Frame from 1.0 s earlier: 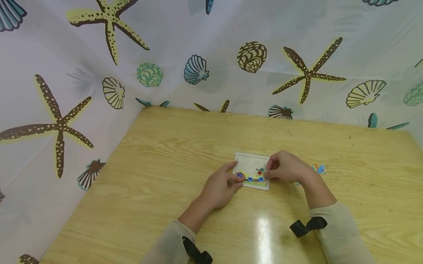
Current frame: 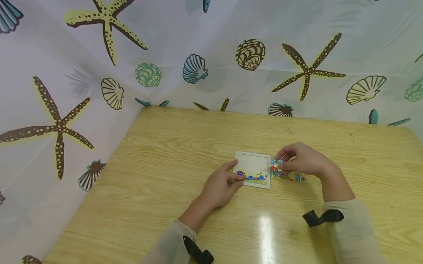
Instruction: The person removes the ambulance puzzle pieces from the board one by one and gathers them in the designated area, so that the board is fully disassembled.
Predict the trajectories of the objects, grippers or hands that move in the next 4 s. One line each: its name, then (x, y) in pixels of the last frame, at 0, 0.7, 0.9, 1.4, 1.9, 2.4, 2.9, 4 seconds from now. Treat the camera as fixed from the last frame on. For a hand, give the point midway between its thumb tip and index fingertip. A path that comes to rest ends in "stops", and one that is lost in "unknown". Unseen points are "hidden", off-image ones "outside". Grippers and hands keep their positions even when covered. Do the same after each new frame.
puzzle piece with blue windows and a red mark: (275, 166) (296, 165) (302, 164) (314, 168) (321, 178) stops
right hand: (261, 161) (280, 161) (285, 160) (294, 164) (299, 172) (301, 173) (300, 175) (270, 160)

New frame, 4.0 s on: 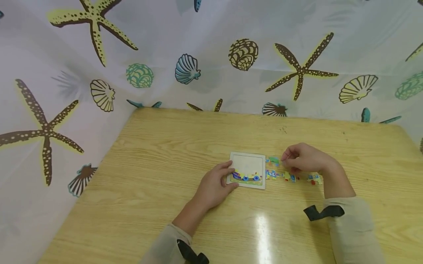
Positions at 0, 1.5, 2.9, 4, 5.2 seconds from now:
corner puzzle piece with a dark blue and purple patch: (237, 177) (235, 177) (251, 180) (272, 189) (271, 190)
right hand: (264, 161) (221, 171) (235, 172) (255, 181) (234, 175)

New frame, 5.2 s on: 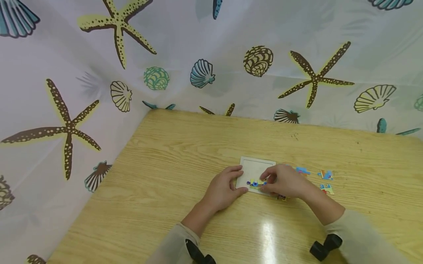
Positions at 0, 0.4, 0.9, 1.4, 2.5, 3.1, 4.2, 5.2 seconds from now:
edge puzzle piece with a blue wheel and blue tab: (255, 185) (254, 184) (255, 184) (255, 183) (281, 187) (298, 195) (305, 202) (305, 202)
right hand: (245, 179) (243, 181) (244, 179) (245, 177) (266, 179) (279, 186) (268, 182) (248, 180)

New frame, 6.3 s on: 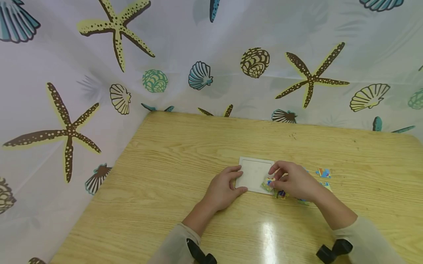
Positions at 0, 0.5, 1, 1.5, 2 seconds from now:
corner puzzle piece with a blue wheel on yellow-green: (268, 183) (280, 186) (299, 190) (314, 196) (323, 201)
right hand: (253, 175) (262, 178) (279, 182) (294, 187) (301, 193)

